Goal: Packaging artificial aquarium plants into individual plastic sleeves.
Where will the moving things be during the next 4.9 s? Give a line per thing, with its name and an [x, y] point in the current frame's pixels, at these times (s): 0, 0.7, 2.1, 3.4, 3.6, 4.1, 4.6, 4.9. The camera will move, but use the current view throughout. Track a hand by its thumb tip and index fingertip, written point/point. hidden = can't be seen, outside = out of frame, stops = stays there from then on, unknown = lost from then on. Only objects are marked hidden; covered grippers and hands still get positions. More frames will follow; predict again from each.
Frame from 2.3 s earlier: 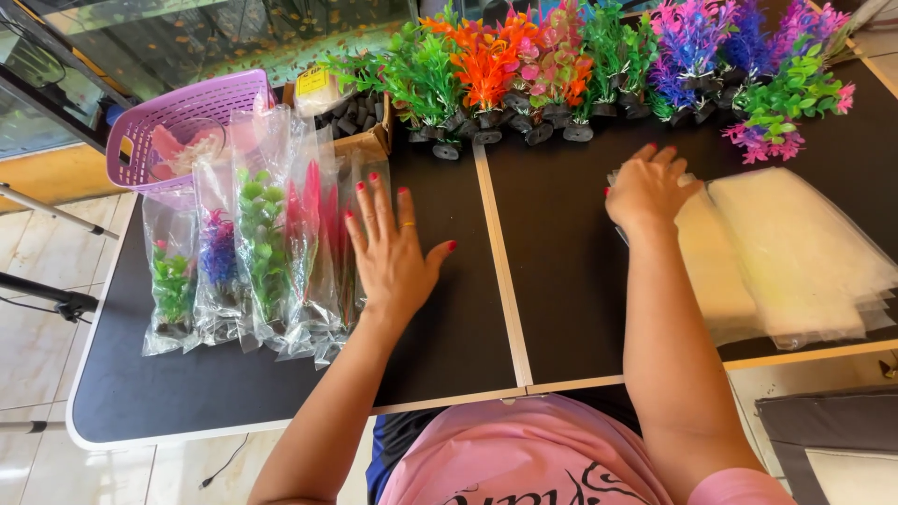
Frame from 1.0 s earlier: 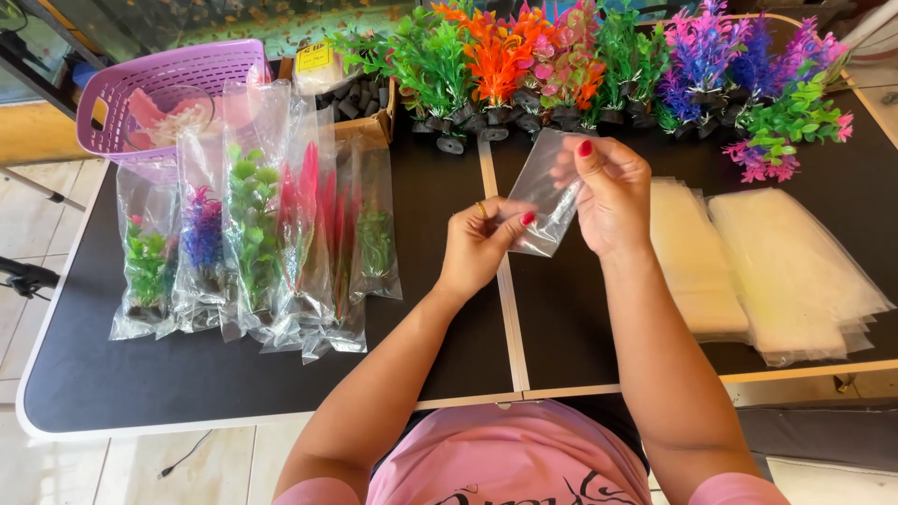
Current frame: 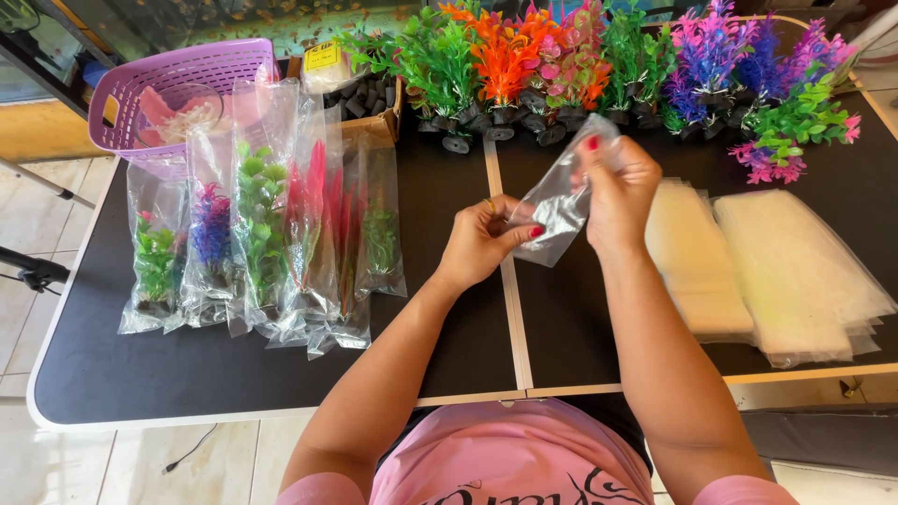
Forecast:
clear plastic sleeve: [561, 196] [586, 176] [549, 234] [531, 228] [534, 217] [544, 193] [562, 176] [567, 177]
left hand: [546, 229]/[538, 214] [528, 224]/[525, 213] [481, 178]/[477, 176] [545, 248]/[531, 224] [534, 230]/[528, 237] [540, 238]/[527, 221] [530, 238]/[525, 234] [549, 244]/[535, 215]
right hand: [586, 135]/[582, 146] [650, 115]/[647, 117] [520, 195]/[522, 212] [539, 156]/[535, 171] [543, 156]/[540, 169] [529, 169]/[548, 179] [574, 143]/[567, 151] [587, 138]/[586, 149]

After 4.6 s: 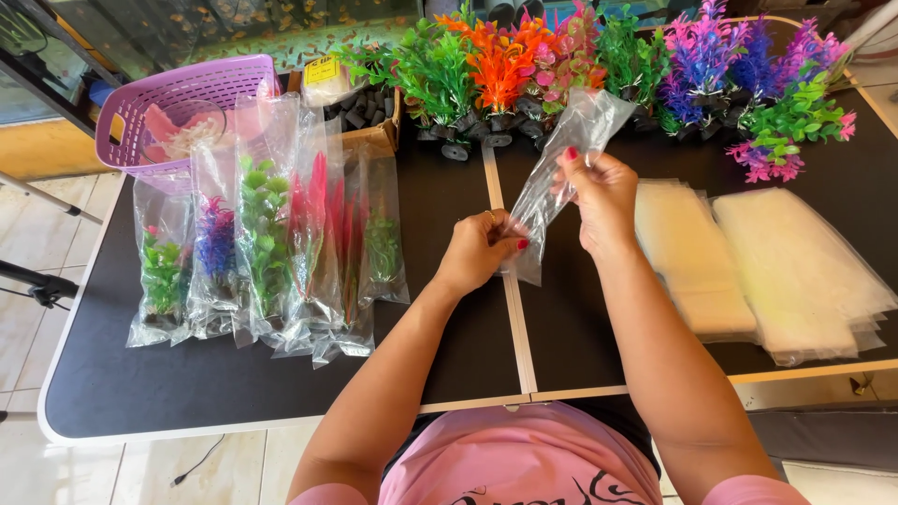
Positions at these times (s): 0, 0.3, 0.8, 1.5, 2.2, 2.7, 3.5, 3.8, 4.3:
clear plastic sleeve: [557, 180] [561, 181] [562, 205] [538, 223] [513, 243] [524, 245] [506, 248] stops
pink and blue artificial plant: [704, 55] [704, 55] [704, 55] [704, 55] [704, 55] [704, 55] [704, 55] [703, 52] [780, 23]
left hand: [528, 242]/[522, 237] [546, 247]/[532, 219] [546, 240]/[538, 216] [530, 225]/[518, 239] [518, 209]/[510, 222] [527, 223]/[523, 215] [516, 210]/[498, 224] [514, 209]/[505, 219] [510, 210]/[507, 215]
right hand: [568, 147]/[561, 155] [579, 142]/[579, 153] [580, 141]/[578, 160] [573, 142]/[563, 138] [538, 160]/[531, 187] [540, 162]/[544, 176] [680, 88]/[704, 64] [689, 89]/[724, 94] [735, 63]/[749, 72]

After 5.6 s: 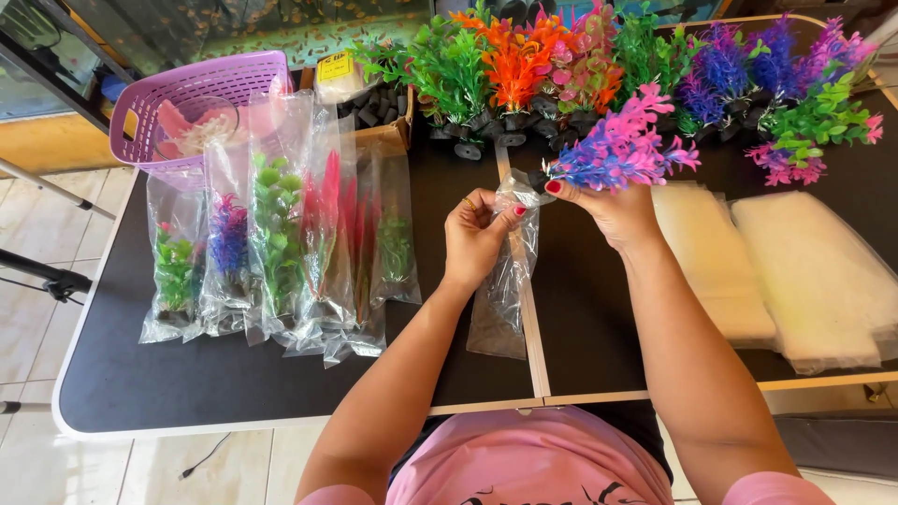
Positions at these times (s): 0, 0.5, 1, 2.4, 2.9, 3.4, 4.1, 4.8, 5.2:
clear plastic sleeve: [505, 267] [506, 267] [510, 281] [504, 308] [563, 302] [495, 295] [515, 301] [529, 296] [507, 292]
pink and blue artificial plant: [615, 149] [587, 139] [544, 151] [508, 171] [517, 176] [517, 173] [515, 173] [517, 166] [520, 166]
left hand: [528, 205]/[513, 206] [524, 204]/[516, 204] [528, 204]/[521, 198] [487, 188]/[491, 208] [517, 204]/[514, 205] [499, 195]/[497, 196] [499, 196]/[495, 199] [506, 195]/[496, 193] [497, 194]/[491, 196]
right hand: [551, 183]/[571, 166] [541, 183]/[553, 168] [520, 192]/[546, 200] [524, 197]/[527, 201] [541, 173]/[545, 182] [536, 190]/[540, 183] [533, 191]/[537, 188] [533, 187]/[535, 186] [524, 189]/[529, 195]

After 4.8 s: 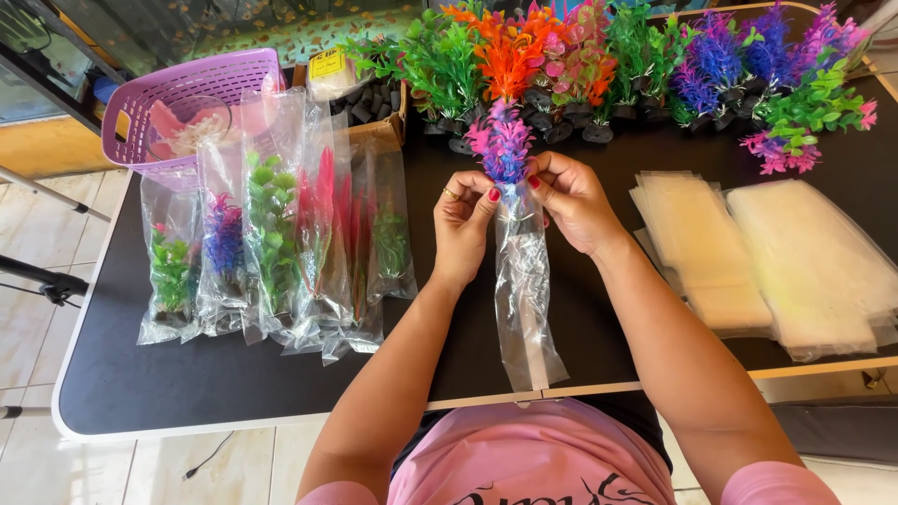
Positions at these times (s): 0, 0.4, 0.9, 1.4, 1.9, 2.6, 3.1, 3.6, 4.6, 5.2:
clear plastic sleeve: [523, 288] [501, 284] [532, 284] [484, 285] [523, 285] [500, 285] [490, 285] [491, 285] [495, 282] [517, 279]
pink and blue artificial plant: [504, 154] [504, 155] [508, 173] [507, 192] [512, 197] [512, 198] [500, 198] [506, 209] [510, 217] [511, 215]
left hand: [498, 187]/[488, 185] [489, 185]/[483, 188] [488, 183]/[484, 187] [492, 183]/[488, 186] [486, 180]/[486, 185] [500, 190]/[496, 194] [479, 179]/[483, 192] [482, 184]/[486, 194] [492, 185]/[493, 197] [479, 180]/[484, 194]
right hand: [525, 179]/[527, 178] [516, 181]/[522, 186] [523, 170]/[529, 179] [529, 167]/[533, 175] [527, 170]/[528, 159] [524, 181]/[525, 201] [506, 200]/[510, 159] [511, 191]/[512, 194] [513, 200]/[512, 198] [515, 190]/[520, 187]

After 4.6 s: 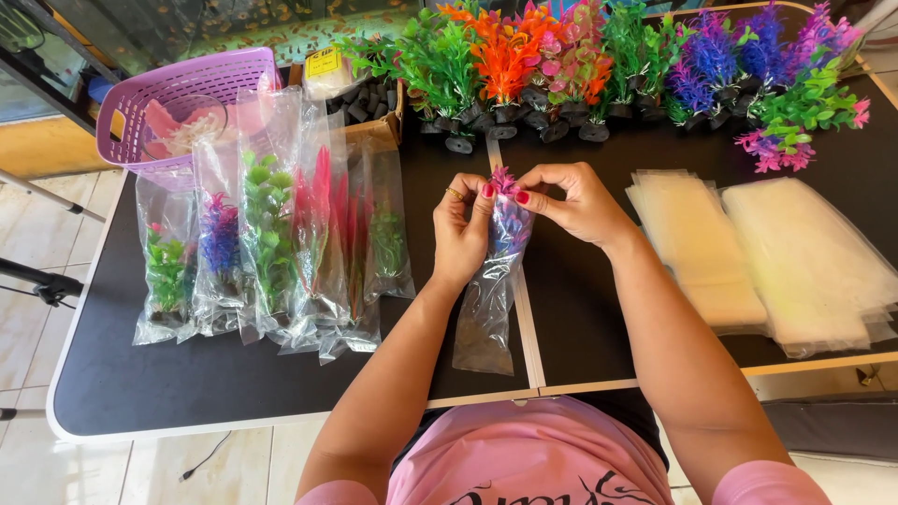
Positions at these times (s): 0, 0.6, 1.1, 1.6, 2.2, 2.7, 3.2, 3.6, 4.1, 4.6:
clear plastic sleeve: [494, 281] [515, 278] [539, 273] [513, 276] [526, 218] [527, 211] [530, 217] [535, 215] [538, 215] [541, 229]
pink and blue artificial plant: [508, 216] [510, 214] [528, 214] [518, 234] [542, 188] [546, 187] [545, 196] [553, 196] [559, 196] [561, 205]
left hand: [490, 184]/[492, 196] [477, 179]/[483, 193] [507, 195]/[504, 196] [498, 191]/[498, 194] [544, 230]/[531, 224] [539, 228]/[529, 220] [522, 231]/[521, 224] [528, 242]/[521, 228] [531, 235]/[526, 231] [532, 244]/[526, 244]
right hand: [512, 199]/[511, 197] [513, 189]/[518, 186] [537, 176]/[545, 182] [516, 197]/[515, 197] [564, 140]/[572, 142] [587, 126]/[588, 139] [569, 146]/[566, 160] [590, 136]/[589, 143] [599, 112]/[590, 129] [587, 121]/[588, 141]

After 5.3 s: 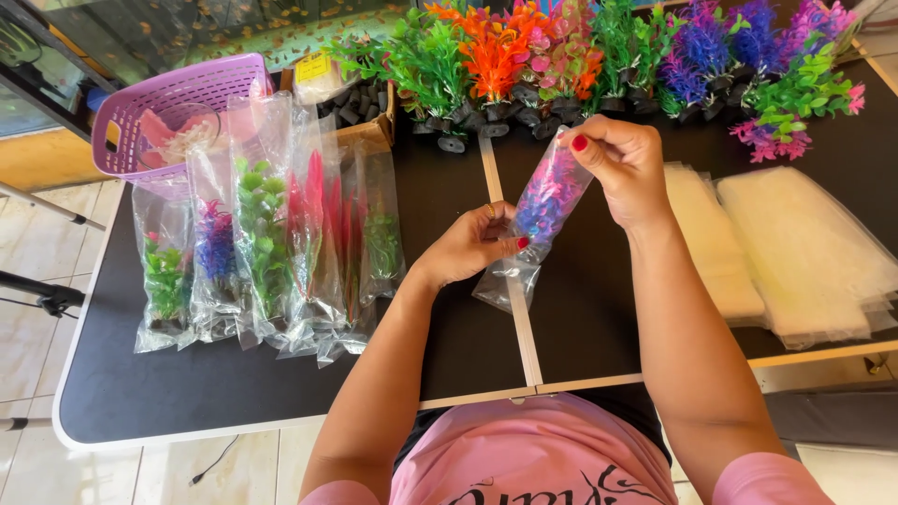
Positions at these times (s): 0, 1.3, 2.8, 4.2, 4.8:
clear plastic sleeve: [536, 222] [555, 173] [557, 184] stops
pink and blue artificial plant: [549, 201] [541, 209] [527, 220] stops
left hand: [530, 246]/[527, 231] [527, 253]/[537, 238] [513, 252]/[524, 236] [520, 241]/[514, 234] [514, 246]/[507, 242]
right hand: [565, 136]/[562, 141] [581, 78]/[572, 88] [619, 73]/[605, 92] [591, 119]/[585, 120] [625, 101]/[623, 108]

